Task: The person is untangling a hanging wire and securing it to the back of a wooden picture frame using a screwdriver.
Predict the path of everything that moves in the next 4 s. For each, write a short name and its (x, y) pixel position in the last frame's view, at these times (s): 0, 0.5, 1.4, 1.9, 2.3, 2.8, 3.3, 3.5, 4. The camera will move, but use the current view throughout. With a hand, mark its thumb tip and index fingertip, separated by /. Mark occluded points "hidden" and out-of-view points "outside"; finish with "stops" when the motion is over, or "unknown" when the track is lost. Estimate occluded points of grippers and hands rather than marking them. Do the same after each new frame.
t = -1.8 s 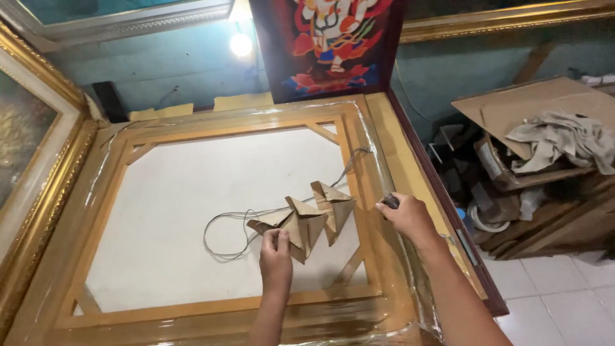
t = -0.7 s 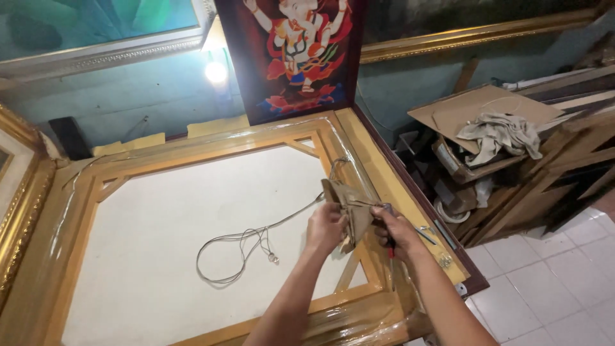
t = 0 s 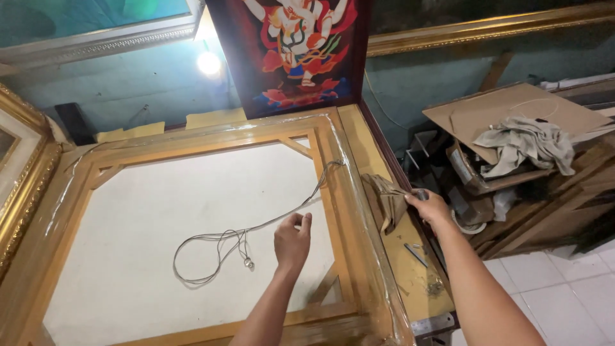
screwdriver with red collar: (421, 196) (414, 215) (248, 262) hidden hidden hidden hidden hidden hidden
hanging wire with metal rings: (227, 246) (232, 245) (185, 269) (160, 283) (168, 281) (169, 281) (172, 286) (170, 289) (163, 287)
left hand: (307, 216)/(308, 224) (306, 211)/(305, 211) (138, 289)/(145, 284) (141, 294)/(144, 276) (157, 285)/(154, 274) (165, 289)/(158, 290) (173, 291)/(169, 287) (172, 295)/(170, 290) (164, 294)/(164, 288)
right hand: (406, 197)/(413, 192) (392, 212)/(398, 208) (241, 273)/(249, 254) (165, 288)/(167, 279) (182, 285)/(184, 273) (178, 284)/(193, 270) (178, 294)/(180, 280) (176, 291)/(181, 277) (167, 291)/(174, 276)

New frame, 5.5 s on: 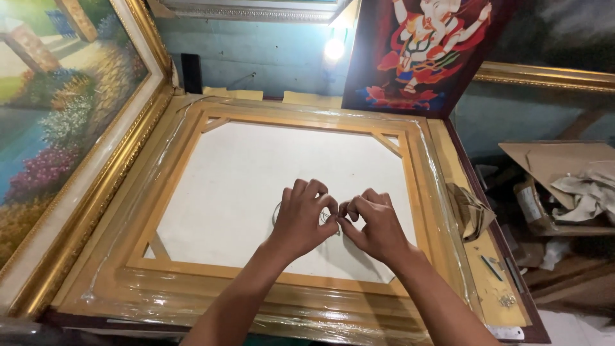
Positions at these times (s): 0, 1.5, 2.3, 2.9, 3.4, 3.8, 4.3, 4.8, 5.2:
right hand: (342, 220)/(355, 221) (342, 220)/(352, 219) (344, 220)/(351, 218) (347, 217)/(357, 216) (346, 211)/(361, 211) (340, 212)/(353, 214) (337, 215)/(349, 216) (347, 212)/(358, 208) (337, 214)/(342, 206)

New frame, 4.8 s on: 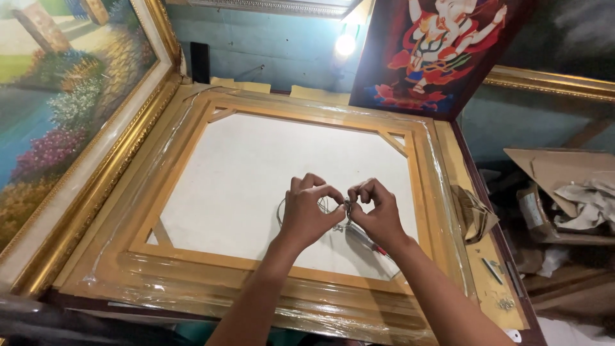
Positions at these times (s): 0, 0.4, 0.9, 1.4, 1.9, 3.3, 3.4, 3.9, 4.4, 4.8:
hanging wire with metal rings: (338, 211) (334, 214) (332, 213) (328, 211) (315, 210) (292, 222) (293, 222) (314, 222) (319, 219) (327, 219)
left hand: (342, 209)/(339, 206) (338, 207)/(336, 205) (334, 205)/(336, 203) (329, 199)/(330, 197) (300, 194)/(295, 184) (315, 247)/(315, 244) (316, 241)/(316, 240) (327, 228)/(325, 222) (334, 217)/(330, 214) (324, 211)/(322, 210)
right hand: (354, 207)/(365, 203) (344, 208)/(350, 200) (340, 203)/(339, 199) (326, 215)/(326, 206) (358, 203)/(354, 203) (330, 253)/(327, 238) (328, 254)/(324, 241) (342, 214)/(334, 220) (339, 212)/(332, 214) (335, 212)/(333, 217)

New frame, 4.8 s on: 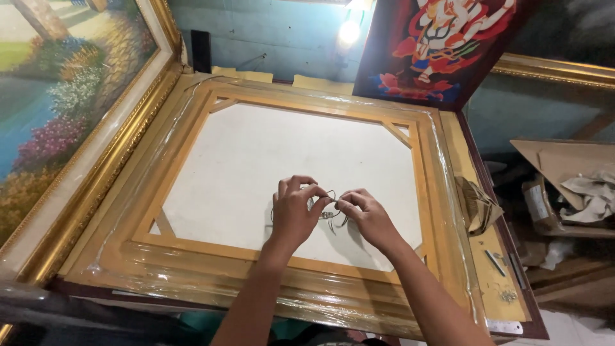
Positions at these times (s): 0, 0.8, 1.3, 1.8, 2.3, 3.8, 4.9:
hanging wire with metal rings: (330, 210) (334, 211) (323, 201) (333, 203) (335, 211) (339, 200) (342, 203)
left hand: (326, 201)/(325, 200) (330, 198)/(331, 197) (337, 198)/(334, 194) (339, 203)/(319, 191) (343, 194)/(340, 188) (339, 195)/(340, 195) (340, 195)/(346, 191)
right hand: (337, 203)/(335, 207) (337, 204)/(339, 196) (350, 198)/(358, 192) (347, 199)/(359, 199) (346, 200)/(357, 190) (343, 201)/(368, 208) (350, 195)/(366, 193)

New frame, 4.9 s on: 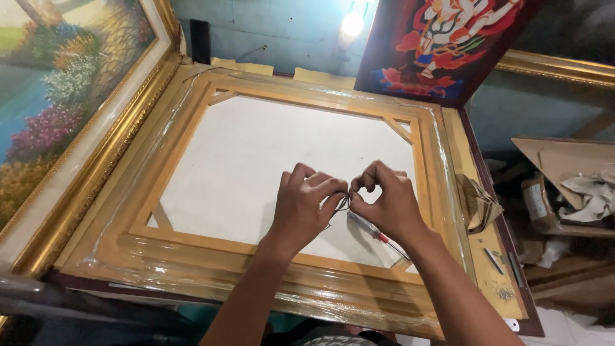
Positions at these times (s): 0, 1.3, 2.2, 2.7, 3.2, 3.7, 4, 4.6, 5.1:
hanging wire with metal rings: (343, 201) (339, 201) (347, 198) (342, 195) (345, 191) (342, 188) (346, 193) (341, 195) (343, 187)
right hand: (352, 193)/(368, 191) (347, 200)/(356, 180) (355, 193)/(357, 169) (355, 197)/(366, 174) (359, 185)/(387, 190) (358, 186)/(387, 187) (353, 193)/(376, 183) (352, 196)/(374, 191) (361, 188)/(383, 185)

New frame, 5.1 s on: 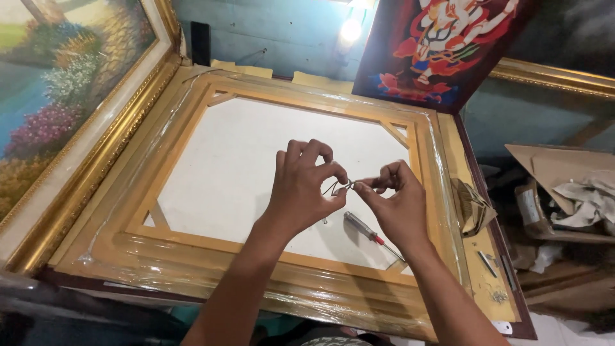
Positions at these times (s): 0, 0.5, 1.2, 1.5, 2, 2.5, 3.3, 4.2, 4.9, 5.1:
hanging wire with metal rings: (341, 187) (339, 184) (339, 185) (338, 186) (344, 190) (333, 201) (340, 202) (340, 198) (340, 203) (340, 203)
left hand: (341, 188)/(340, 184) (343, 182)/(343, 181) (340, 183)/(341, 182) (339, 183)/(339, 183) (346, 187)/(345, 188) (338, 200)/(336, 198) (342, 198)/(342, 197) (339, 196)/(339, 196) (342, 201)/(341, 198) (344, 202)/(342, 199)
right hand: (359, 189)/(381, 186) (354, 184)/(384, 185) (355, 182)/(381, 185) (354, 186)/(380, 189) (355, 188)/(381, 180) (355, 202)/(374, 200) (352, 203)/(362, 185) (355, 196)/(369, 184) (356, 209)/(368, 192) (355, 207)/(369, 193)

